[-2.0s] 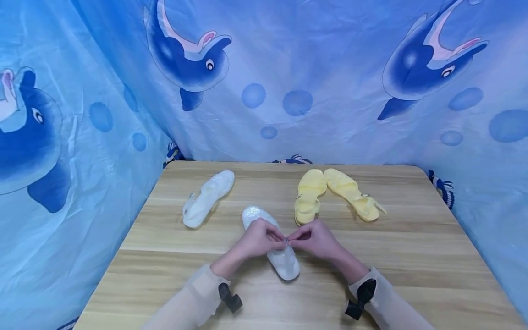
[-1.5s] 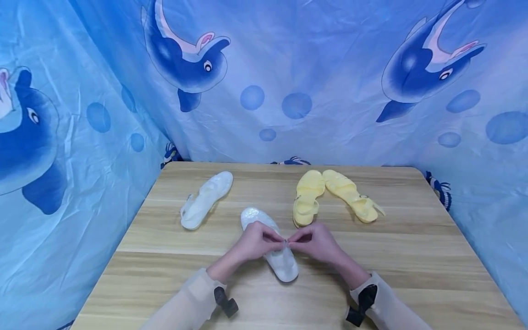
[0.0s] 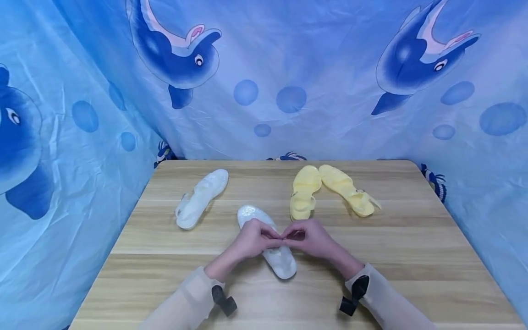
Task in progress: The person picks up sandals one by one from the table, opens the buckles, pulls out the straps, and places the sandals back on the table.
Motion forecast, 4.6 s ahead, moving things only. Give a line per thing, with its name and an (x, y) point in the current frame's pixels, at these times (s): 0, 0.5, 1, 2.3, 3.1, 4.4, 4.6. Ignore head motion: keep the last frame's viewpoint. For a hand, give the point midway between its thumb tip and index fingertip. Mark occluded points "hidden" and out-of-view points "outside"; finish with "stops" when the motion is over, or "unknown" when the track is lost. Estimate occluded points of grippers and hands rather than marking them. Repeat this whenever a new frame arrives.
left hand: (279, 244) (277, 241) (277, 240) (277, 238) (278, 238) (274, 230) (278, 230)
right hand: (276, 244) (278, 245) (281, 244) (281, 244) (281, 245) (282, 246) (287, 244)

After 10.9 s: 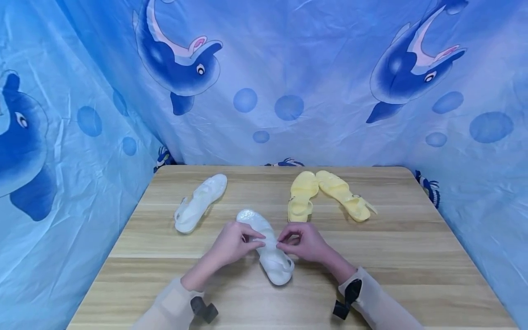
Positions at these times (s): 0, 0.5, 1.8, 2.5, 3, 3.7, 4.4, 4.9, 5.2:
white sandal: (266, 247) (266, 247) (249, 212) stops
yellow sandal: (302, 197) (302, 197) (302, 197) (303, 198) (300, 204) (300, 253) stops
left hand: (260, 243) (256, 243) (248, 184) (299, 179) unknown
right hand: (273, 247) (276, 247) (248, 230) (291, 214) (289, 222) (292, 280) (289, 266) stops

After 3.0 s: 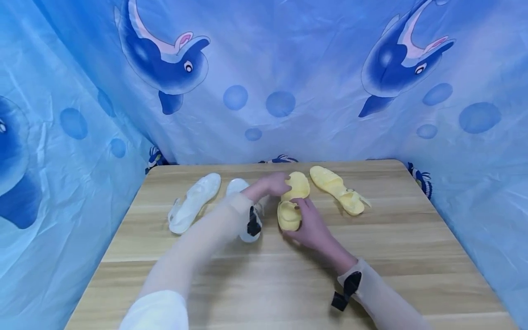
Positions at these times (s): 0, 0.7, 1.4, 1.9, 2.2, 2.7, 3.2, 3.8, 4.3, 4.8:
yellow sandal: (294, 201) (294, 251) stops
right hand: (283, 220) (287, 278) (284, 264) (283, 266) (286, 267) (289, 267) (286, 265) (287, 266) (289, 267) (284, 265)

